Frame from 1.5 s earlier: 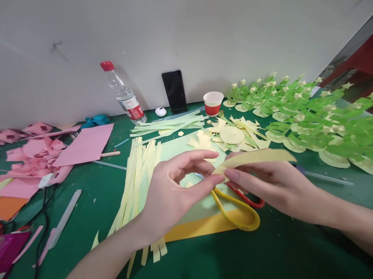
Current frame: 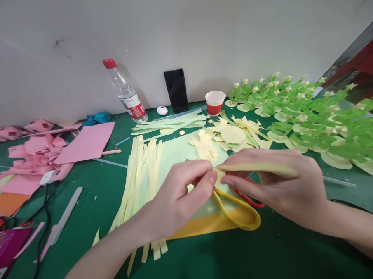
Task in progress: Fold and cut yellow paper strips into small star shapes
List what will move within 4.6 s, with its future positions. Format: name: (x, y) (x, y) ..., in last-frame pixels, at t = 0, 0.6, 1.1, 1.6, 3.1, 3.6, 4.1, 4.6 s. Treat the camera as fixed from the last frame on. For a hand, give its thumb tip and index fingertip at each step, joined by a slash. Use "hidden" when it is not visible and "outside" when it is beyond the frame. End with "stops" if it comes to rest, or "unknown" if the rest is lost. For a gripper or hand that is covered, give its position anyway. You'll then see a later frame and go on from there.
yellow paper strip / folded star: (245, 167) (225, 194) (215, 160) (211, 164) (248, 214) (246, 207) (234, 197) (222, 167)
left hand: (215, 170)/(198, 194) (212, 164)/(202, 192) (218, 169)/(223, 181) (218, 168)/(225, 173) unknown
right hand: (220, 175)/(219, 190) (233, 174)/(223, 190) (223, 175)/(225, 184) (225, 172)/(219, 176) (237, 197)/(251, 211) (241, 193)/(256, 213) (229, 185)/(238, 198) (232, 171)/(244, 192)

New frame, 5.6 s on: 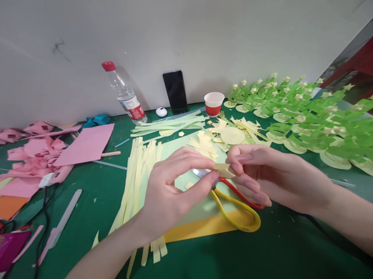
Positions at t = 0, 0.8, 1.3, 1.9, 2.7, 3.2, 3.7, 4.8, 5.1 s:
yellow paper strip / folded star: (223, 170) (222, 168) (221, 168) (220, 168) (224, 174) (220, 171) (238, 177) (231, 193) (231, 191)
left hand: (215, 173)/(226, 178) (214, 172)/(223, 177) (215, 173)/(218, 175) (215, 170)/(215, 171) (224, 179)/(230, 185) (220, 176)/(222, 181) (219, 183)/(251, 190) (225, 187)/(219, 210) (227, 186)/(218, 205)
right hand: (231, 162)/(246, 178) (237, 157)/(257, 174) (237, 155)/(257, 170) (220, 171)/(230, 184) (227, 180)/(241, 197) (223, 180)/(252, 201) (229, 189)/(240, 207) (227, 194)/(243, 219) (229, 192)/(248, 224)

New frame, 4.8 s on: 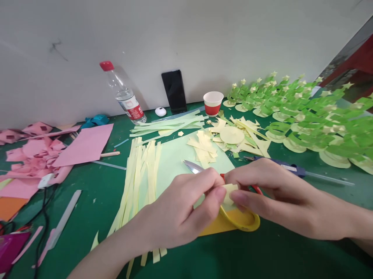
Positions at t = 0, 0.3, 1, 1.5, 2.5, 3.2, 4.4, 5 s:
yellow paper strip / folded star: (230, 194) (229, 191) (227, 189) (224, 196) (180, 156) (185, 166) (203, 174) (206, 179)
scissors with yellow and red handles: (228, 206) (228, 206) (228, 206) (228, 206) (238, 195) (245, 183) (241, 187) (244, 187)
left hand: (224, 188)/(218, 210) (226, 187)/(216, 206) (227, 190)/(208, 213) (227, 195)/(211, 219) (178, 154)/(169, 194) (185, 160)/(181, 196) (208, 172)/(190, 203) (218, 179)/(190, 206)
right hand: (226, 194)/(241, 220) (227, 192)/(246, 224) (227, 192)/(233, 217) (224, 191)/(251, 210) (244, 198)/(229, 188) (243, 189)/(214, 161) (242, 198)/(221, 161) (243, 196)/(222, 160)

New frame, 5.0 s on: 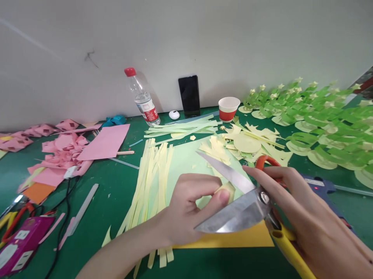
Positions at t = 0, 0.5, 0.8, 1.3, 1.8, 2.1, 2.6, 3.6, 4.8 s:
yellow paper strip / folded star: (227, 191) (229, 190) (231, 190) (230, 189) (230, 192) (229, 193) (235, 198) (257, 207) (260, 203)
scissors with yellow and red handles: (266, 204) (264, 202) (265, 203) (264, 204) (265, 204) (273, 203) (237, 197) (240, 204) (240, 204)
left hand: (242, 195)/(208, 218) (245, 201)/(201, 217) (244, 196)/(205, 217) (243, 195)/(206, 219) (234, 200)/(217, 224) (230, 190)/(208, 224) (230, 193)/(218, 236) (257, 204)/(259, 216) (258, 202)/(259, 214)
right hand: (262, 213)/(241, 171) (263, 210)/(240, 172) (268, 213)/(242, 174) (266, 214)/(243, 174) (263, 211)/(243, 178) (262, 195)/(248, 190) (239, 199)/(229, 192) (255, 208)/(245, 205) (257, 207)/(251, 204)

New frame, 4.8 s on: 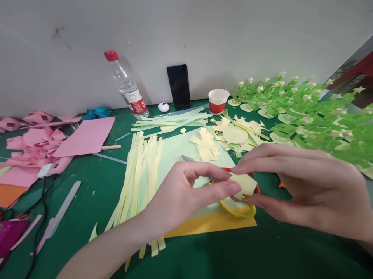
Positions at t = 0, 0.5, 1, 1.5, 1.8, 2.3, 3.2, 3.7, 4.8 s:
left hand: (243, 185)/(243, 196) (249, 189)/(232, 197) (253, 197)/(238, 208) (241, 187)/(231, 214) (236, 190)/(222, 220) (236, 189)/(230, 213) (243, 198)/(232, 207) (238, 193)/(226, 207) (247, 199)/(246, 181)
right hand: (241, 189)/(236, 185) (237, 194)/(228, 191) (242, 189)/(224, 187) (242, 194)/(226, 182) (248, 194)/(228, 184) (249, 195)/(228, 184) (247, 192)/(227, 184) (245, 191)/(227, 186) (247, 186)/(237, 179)

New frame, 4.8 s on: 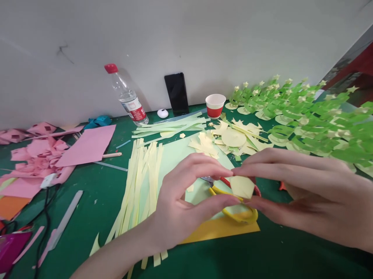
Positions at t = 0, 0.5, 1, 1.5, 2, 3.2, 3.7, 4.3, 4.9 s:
yellow paper strip / folded star: (242, 187) (243, 186) (239, 192) (234, 187) (236, 202) (192, 197) stops
long yellow paper strip: hidden hidden hidden hidden hidden (138, 195) (162, 201) (207, 238) (207, 211)
left hand: (242, 205)/(240, 188) (242, 198)/(242, 193) (231, 191)/(226, 211) (229, 179)/(229, 194) (236, 200)/(232, 215) (144, 167)/(143, 164) (180, 172)/(167, 182) (202, 163)/(214, 166) (221, 174)/(229, 178)
right hand: (243, 191)/(233, 185) (254, 186)/(239, 184) (246, 191)/(228, 189) (236, 190)/(231, 183) (232, 197)/(242, 211) (187, 185)/(184, 180) (189, 171)/(194, 185) (197, 186)/(217, 198) (219, 175)/(229, 167)

